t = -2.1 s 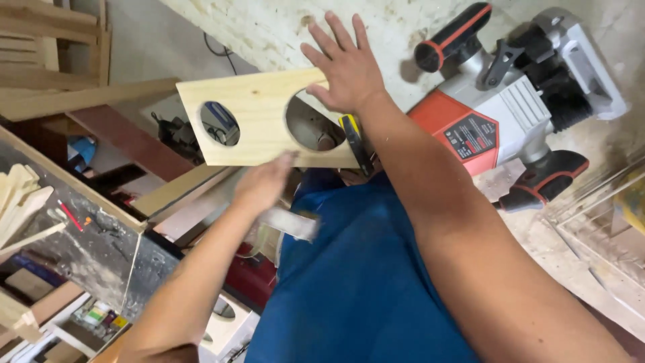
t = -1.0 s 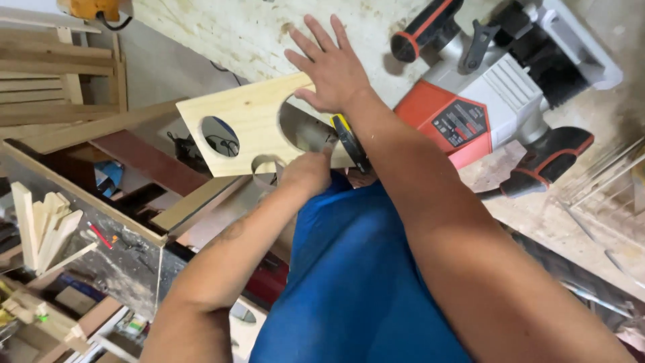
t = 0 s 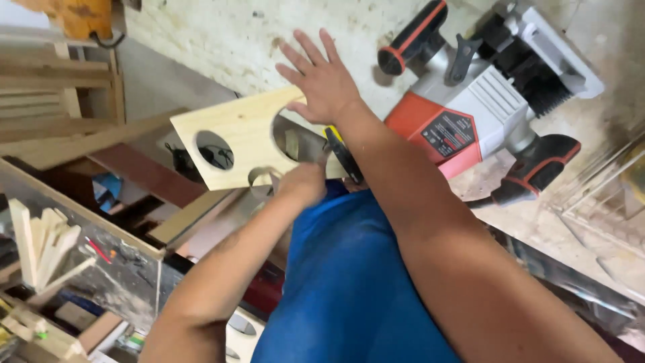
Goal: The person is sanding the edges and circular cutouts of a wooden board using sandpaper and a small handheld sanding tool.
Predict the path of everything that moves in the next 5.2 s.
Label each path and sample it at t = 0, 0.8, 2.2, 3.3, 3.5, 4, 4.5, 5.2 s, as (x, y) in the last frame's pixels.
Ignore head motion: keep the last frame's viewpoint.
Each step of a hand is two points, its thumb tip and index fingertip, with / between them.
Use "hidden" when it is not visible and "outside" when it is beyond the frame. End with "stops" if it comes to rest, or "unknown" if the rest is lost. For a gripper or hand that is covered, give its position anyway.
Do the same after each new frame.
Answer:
long sandpaper strip: (265, 179) (269, 181) (260, 180) (232, 182) (319, 220) (283, 198) (281, 198) (296, 197)
left hand: (317, 183)/(326, 158) (332, 179)/(333, 164) (311, 182)/(324, 156) (285, 175)/(289, 146) (329, 178)/(323, 165) (315, 180)/(317, 176) (316, 183)/(320, 154) (329, 173)/(334, 147)

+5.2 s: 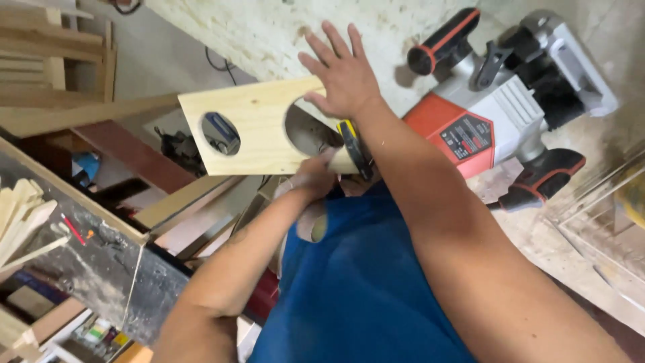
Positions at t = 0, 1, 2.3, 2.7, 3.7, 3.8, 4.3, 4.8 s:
long sandpaper strip: (297, 189) (257, 168) (245, 160) (221, 161) (268, 203) (267, 192) (235, 173) (254, 166)
left hand: (333, 167)/(341, 142) (296, 165)/(294, 133) (279, 181)/(295, 124) (208, 116)/(197, 77) (239, 105)/(236, 84) (240, 112)/(234, 96) (266, 88)/(275, 69) (308, 100)/(336, 73)
right hand: (301, 95)/(296, 50) (302, 98)/(298, 53) (300, 95)/(299, 51) (275, 107)/(282, 75) (288, 168)/(307, 137) (290, 166)/(311, 137) (246, 143)/(285, 116) (270, 138)/(284, 114)

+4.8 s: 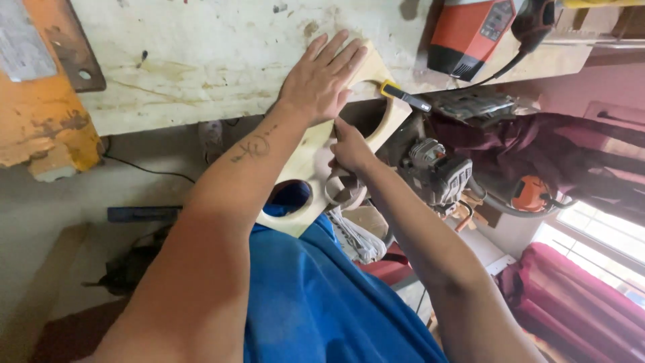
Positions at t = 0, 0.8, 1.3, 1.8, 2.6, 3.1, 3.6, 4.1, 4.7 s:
long sandpaper strip: (345, 189) (347, 185) (343, 189) (348, 187) (353, 193) (367, 200) (343, 183) (349, 182) (354, 186)
right hand: (340, 155)/(322, 128) (336, 154)/(328, 129) (333, 159)/(330, 125) (331, 148)/(325, 130) (345, 161)/(341, 119) (353, 162)/(340, 129) (336, 147)/(329, 119) (339, 145)/(328, 125) (349, 152)/(327, 130)

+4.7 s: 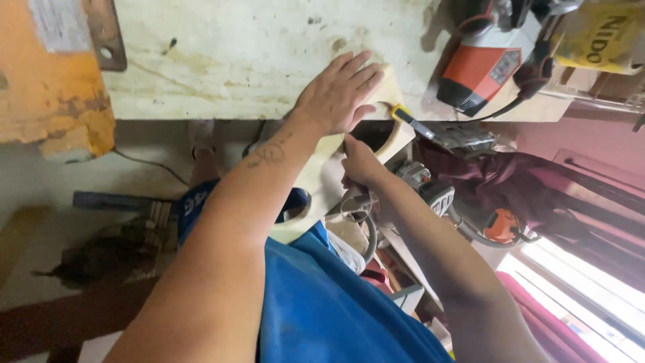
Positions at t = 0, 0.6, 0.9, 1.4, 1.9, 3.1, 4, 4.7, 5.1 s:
long sandpaper strip: (356, 202) (343, 199) (346, 198) (357, 203) (357, 210) (354, 200) (354, 208) (328, 214) (302, 248)
left hand: (376, 112)/(384, 73) (376, 111)/(383, 72) (375, 110)/(383, 70) (374, 111)/(382, 70) (375, 109)/(382, 71) (374, 106)/(382, 71) (372, 109)/(380, 74) (343, 227)/(334, 205) (278, 230)/(289, 229)
right hand: (356, 167)/(336, 142) (353, 166)/(335, 141) (347, 159)/(337, 129) (351, 168)/(336, 138) (356, 175)/(338, 142) (348, 165)/(340, 137) (348, 179)/(338, 147) (324, 229)/(335, 200) (329, 184)/(350, 152)

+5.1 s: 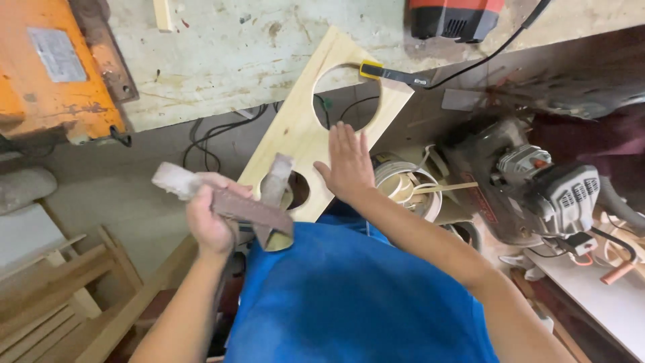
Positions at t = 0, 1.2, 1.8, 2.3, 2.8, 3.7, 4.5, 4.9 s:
long sandpaper strip: (242, 209) (90, 268) (233, 173) (262, 251) (287, 260) (282, 257) (286, 260) (290, 247)
left hand: (203, 186)/(224, 190) (90, 265)/(87, 241) (276, 173)/(266, 138) (298, 221)/(291, 202) (312, 198)/(302, 190) (315, 200)/(301, 190) (319, 206)/(304, 191) (319, 197)/(303, 184)
right hand: (312, 163)/(332, 128) (362, 207)/(370, 193) (351, 156)/(348, 149) (287, 119)/(273, 84) (257, 118)/(245, 73) (265, 111)/(247, 70) (267, 107)/(247, 67) (268, 110)/(247, 72)

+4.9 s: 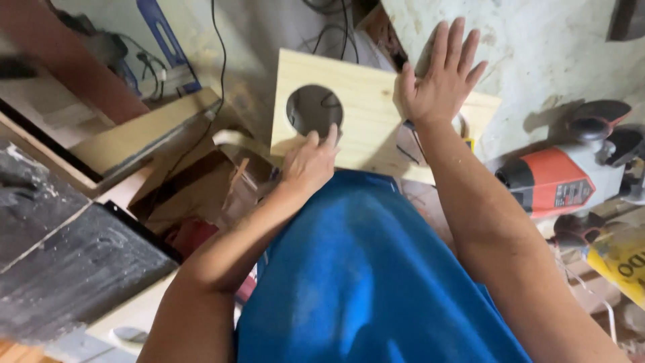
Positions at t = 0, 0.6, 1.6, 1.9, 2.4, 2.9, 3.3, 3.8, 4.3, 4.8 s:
long sandpaper strip: (257, 151) (255, 149) (246, 152) (244, 149) (246, 145) (242, 154) (211, 183) (254, 178) (238, 152) (249, 149)
left hand: (331, 157)/(332, 132) (336, 154)/(335, 130) (323, 160)/(326, 137) (327, 160)/(327, 136) (331, 158)/(330, 133) (336, 150)/(333, 126) (265, 146)/(263, 121) (327, 153)/(323, 132) (322, 156)/(324, 134) (331, 155)/(330, 132)
right hand: (404, 63)/(443, 25) (405, 62)/(445, 23) (405, 64)/(443, 25) (404, 64)/(442, 26) (404, 63)/(443, 25) (405, 62)/(444, 24) (315, 205)/(300, 179) (420, 77)/(454, 34) stops

